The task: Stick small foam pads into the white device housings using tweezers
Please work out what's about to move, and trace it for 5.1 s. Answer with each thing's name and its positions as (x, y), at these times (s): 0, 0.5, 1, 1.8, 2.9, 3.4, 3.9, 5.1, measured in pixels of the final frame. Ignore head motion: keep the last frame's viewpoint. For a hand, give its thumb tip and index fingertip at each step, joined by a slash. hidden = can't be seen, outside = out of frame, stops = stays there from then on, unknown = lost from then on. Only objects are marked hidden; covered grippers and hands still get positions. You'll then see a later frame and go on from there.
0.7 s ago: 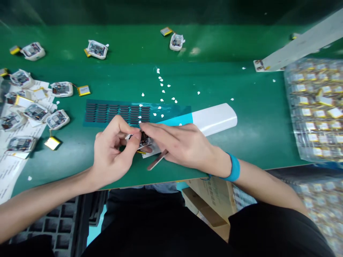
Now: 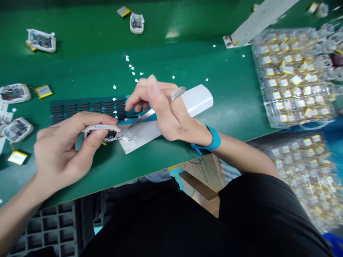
metal tweezers: (155, 110) (146, 106) (147, 102) (152, 101) (162, 94) (157, 108) (168, 106) (157, 156)
white device housing with battery: (102, 133) hidden hidden (109, 133) (109, 121) (129, 131) (129, 134) (81, 111)
left hand: (112, 131)/(120, 124) (120, 144)/(135, 142) (121, 144)/(133, 142) (133, 144)/(136, 121) (117, 122)/(127, 113) (130, 131)/(138, 127) (132, 132)/(140, 129) (102, 110)/(90, 121)
right hand: (140, 79)/(134, 116) (121, 99)/(137, 123) (123, 92)/(138, 117) (122, 99)/(131, 116) (141, 105)/(148, 111) (142, 114)/(144, 121) (141, 106)/(142, 107) (135, 141)/(121, 138)

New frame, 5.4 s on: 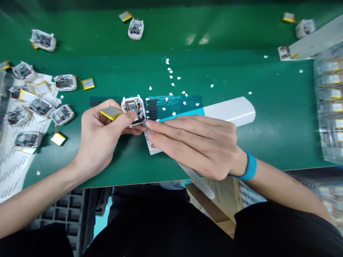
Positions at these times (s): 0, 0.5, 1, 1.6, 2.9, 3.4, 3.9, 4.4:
metal tweezers: (183, 166) (184, 169) (192, 160) (188, 139) (185, 124) (180, 150) (190, 136) (189, 121)
white device housing with battery: (133, 111) (136, 111) (138, 108) (79, 39) (39, 35) stops
white device housing with battery: (43, 40) (43, 40) (43, 40) (43, 40) (159, 119) (151, 127) (152, 130) (149, 127)
left hand: (142, 113)/(128, 122) (146, 115)/(130, 123) (150, 110)/(136, 110) (99, 49)/(81, 39) (174, 118)/(166, 100) (162, 122)/(167, 112) (161, 126)/(163, 120) (160, 122)/(161, 116)
right hand: (163, 144)/(152, 140) (161, 149)/(153, 147) (170, 144)/(155, 134) (170, 125)/(159, 124) (169, 118)/(164, 101) (164, 125)/(160, 122) (169, 117)/(163, 116) (181, 104)/(166, 98)

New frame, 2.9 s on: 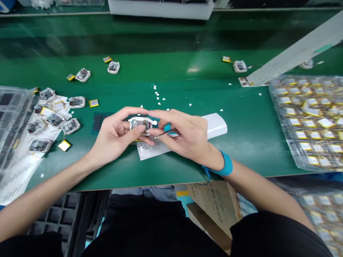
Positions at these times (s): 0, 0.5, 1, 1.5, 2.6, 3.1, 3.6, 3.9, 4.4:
metal tweezers: (166, 133) (164, 154) (170, 143) (171, 131) (169, 155) (170, 135) (163, 123) (161, 123) (170, 109)
white device housing with battery: (141, 126) (138, 133) (139, 136) (137, 135) (139, 145) (137, 144) (134, 148) (134, 148) (130, 143)
left hand: (156, 128)/(152, 115) (149, 131)/(153, 124) (149, 135)/(150, 129) (148, 131)/(150, 127) (148, 141)/(139, 144) (147, 146)/(148, 138) (139, 150)/(145, 150) (137, 152)/(146, 152) (143, 146)/(145, 146)
right hand: (154, 128)/(149, 116) (152, 134)/(148, 132) (155, 127)/(150, 127) (164, 118)/(153, 114) (151, 137)/(148, 138) (149, 137)/(150, 140) (150, 117)/(152, 136) (148, 120)/(149, 137) (160, 102)/(154, 118)

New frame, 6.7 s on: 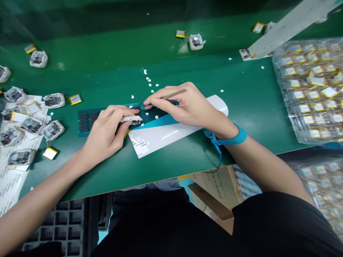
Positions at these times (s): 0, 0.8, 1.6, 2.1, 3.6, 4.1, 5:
metal tweezers: (165, 98) (171, 92) (158, 148) (160, 152) (163, 139) (145, 140) (162, 115)
white device housing with battery: (132, 121) (49, 72) (102, 111) (107, 116) (79, 71) (7, 65) (7, 65)
white device housing with battery: (38, 59) (38, 59) (38, 59) (38, 59) (38, 59) outside (117, 106)
black foam strip: hidden (126, 83) (118, 120) (117, 126) hidden hidden hidden
left hand: (134, 121)/(141, 118) (92, 86)/(90, 91) (122, 109)/(115, 113) (123, 113)/(123, 113) (109, 83)/(88, 75) (38, 61)/(6, 51) (137, 101)/(135, 87)
right hand: (154, 102)/(149, 111) (165, 99)/(148, 91) (146, 142)/(136, 135) (147, 142)/(137, 137) (150, 132)/(137, 128) (141, 138)/(134, 134) (161, 111)/(153, 119)

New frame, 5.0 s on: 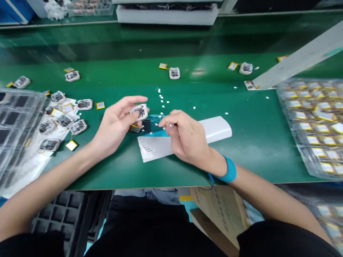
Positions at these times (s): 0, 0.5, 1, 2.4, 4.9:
metal tweezers: (170, 126) (161, 141) (161, 158) (176, 135) (166, 124)
white device housing with battery: (139, 113) (143, 131) (145, 136) (143, 135) (134, 148)
left hand: (151, 112)/(151, 101) (155, 130)/(160, 122) (149, 135)/(160, 129) (155, 135)/(155, 129) (139, 150)/(143, 150)
right hand: (170, 122)/(162, 128) (156, 133)/(152, 128) (157, 139)/(157, 137) (170, 122)/(158, 118) (158, 113)/(159, 137)

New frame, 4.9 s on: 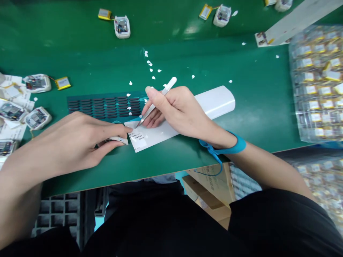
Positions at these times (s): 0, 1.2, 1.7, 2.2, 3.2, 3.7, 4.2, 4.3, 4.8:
metal tweezers: (156, 103) (154, 104) (154, 103) (171, 77) (174, 90) (216, 67) (164, 87) (163, 87) (158, 96)
white device housing with battery: (118, 140) hidden hidden (118, 139) (132, 126) (122, 111) (126, 112) (127, 113) (130, 112)
small white sticker pad: hidden hidden hidden (129, 105) (123, 126) hidden hidden hidden hidden
right hand: (143, 88)/(149, 121) (138, 102)/(149, 119) (139, 97)/(148, 116) (155, 67)/(154, 93) (156, 88)/(155, 104) (176, 67)/(163, 91) (150, 93)/(155, 106) (151, 92)/(157, 107) (146, 95)/(144, 96)

